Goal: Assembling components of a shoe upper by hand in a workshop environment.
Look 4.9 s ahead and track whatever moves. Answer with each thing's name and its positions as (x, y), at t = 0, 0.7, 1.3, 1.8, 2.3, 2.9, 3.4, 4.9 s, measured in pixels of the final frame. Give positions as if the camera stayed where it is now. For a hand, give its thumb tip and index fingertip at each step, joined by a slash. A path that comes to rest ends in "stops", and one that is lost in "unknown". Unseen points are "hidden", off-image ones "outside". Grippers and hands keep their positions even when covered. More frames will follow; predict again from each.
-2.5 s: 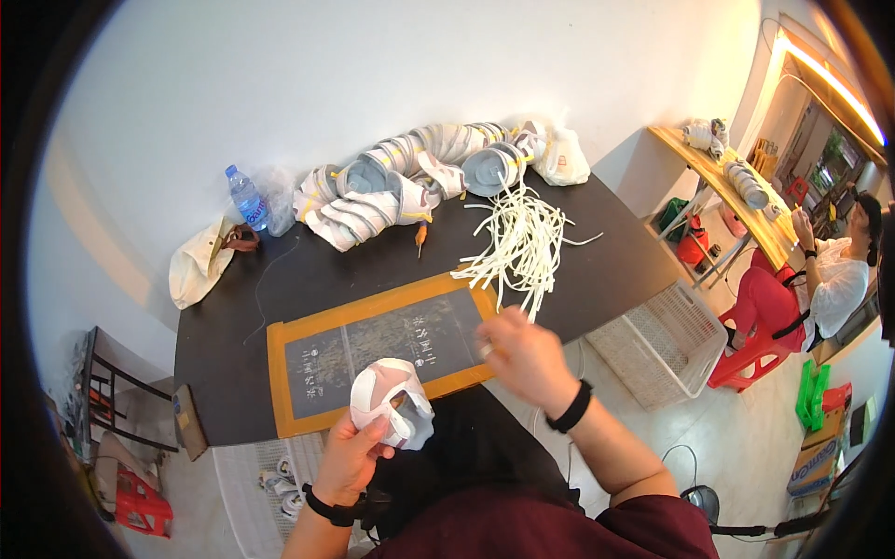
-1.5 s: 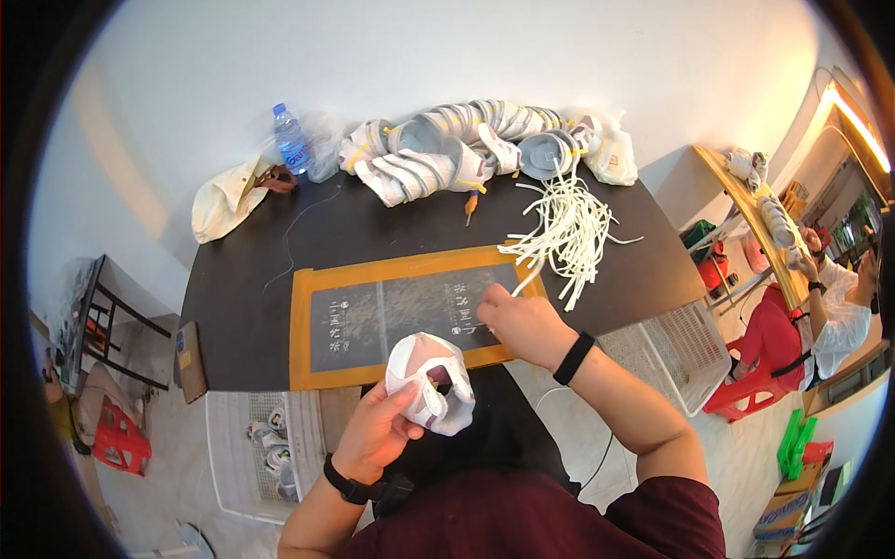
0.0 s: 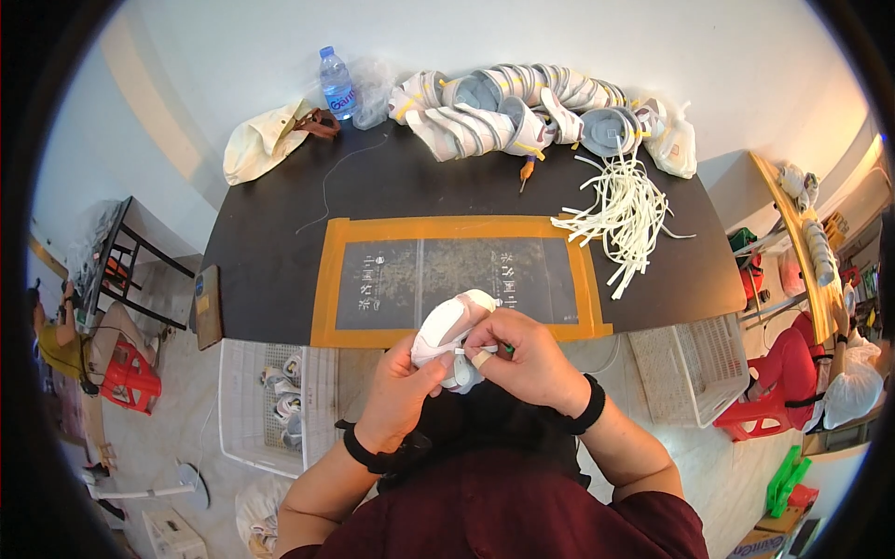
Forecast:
white and pink shoe upper: (454, 337) (441, 334) (428, 275) (433, 281) (435, 286) (432, 293) (439, 293) (429, 284)
white shoelace: (474, 349) (447, 344) (439, 279) (443, 286) (443, 290) (529, 284) (522, 276) (505, 255)
green-handled lacing hook: (501, 347) (486, 340) (472, 303) (475, 306) hidden hidden hidden hidden
left hand: (448, 357)/(450, 339) (442, 354)/(438, 333) (425, 285)/(421, 279) (430, 300)/(424, 288) (429, 302)/(427, 300) (425, 305)/(431, 302) (428, 305)/(436, 303) (413, 289)/(423, 287)
right hand: (474, 355)/(474, 349) (474, 350)/(477, 336) (459, 304)/(455, 293) (461, 307)/(456, 300) (462, 308)/(464, 306) (444, 296)/(437, 292) (440, 301)/(439, 295) (451, 295)/(448, 293)

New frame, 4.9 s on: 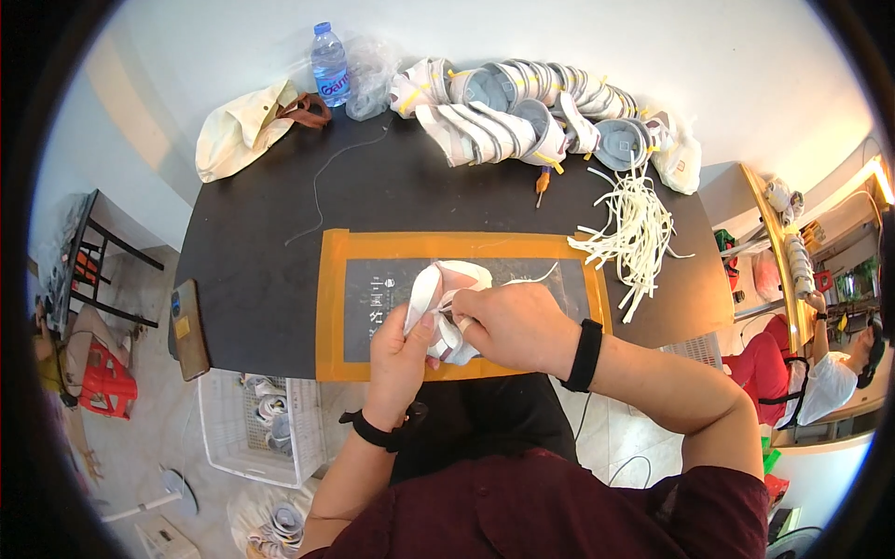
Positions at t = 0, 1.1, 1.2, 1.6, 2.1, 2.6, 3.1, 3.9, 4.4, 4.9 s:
white and pink shoe upper: (446, 309) (453, 316) (460, 316) (517, 352) (495, 404) (486, 387) (495, 389) (461, 378) (430, 370) (444, 379)
white shoelace: (529, 281) (534, 280) (549, 284) hidden hidden hidden (499, 365) (492, 422) (466, 398) (477, 390)
green-handled lacing hook: hidden hidden hidden hidden hidden hidden (539, 327) (526, 378) (522, 361) (531, 364)
left hand: (429, 315)/(438, 311) (437, 319)/(445, 317) (438, 320)/(444, 317) (493, 378)/(507, 360) (468, 426)/(490, 424) (469, 427)/(489, 419) (463, 437)/(484, 427) (436, 393)/(440, 370) (408, 384)/(414, 360) (408, 382)/(417, 343)
right hand: (473, 323)/(467, 318) (459, 322)/(458, 314) (474, 330)/(475, 321) (515, 327)/(502, 309) (524, 405)/(512, 388) (516, 378)/(514, 371) (517, 335)/(511, 330) (515, 387)/(492, 376) (510, 379)/(510, 371) (499, 380)/(495, 358)

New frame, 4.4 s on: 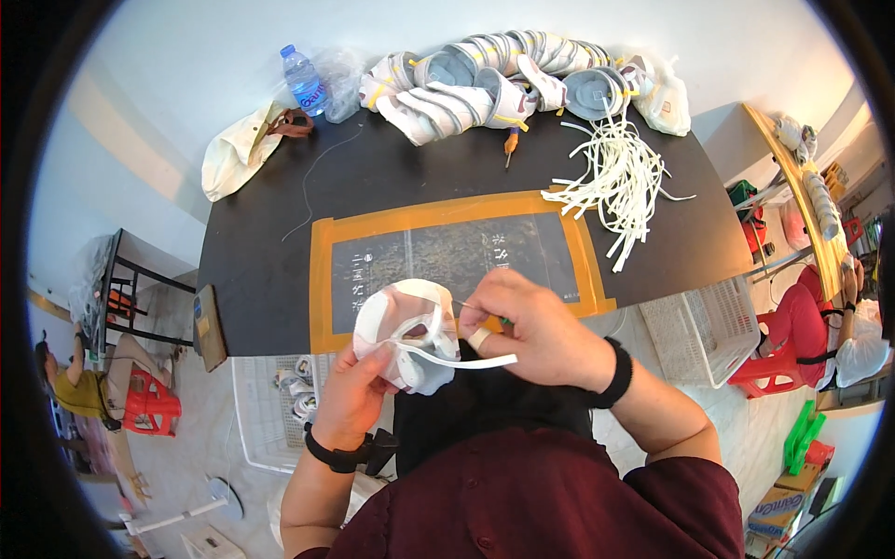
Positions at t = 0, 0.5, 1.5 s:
white and pink shoe upper: (407, 334) (411, 337) (432, 339)
white shoelace: (445, 361) (446, 348) (461, 330)
left hand: (383, 347)/(393, 326) (377, 342)/(391, 308) (388, 328)/(416, 310)
right hand: (475, 333)/(474, 324) (460, 333)/(458, 313) (496, 340)/(492, 325)

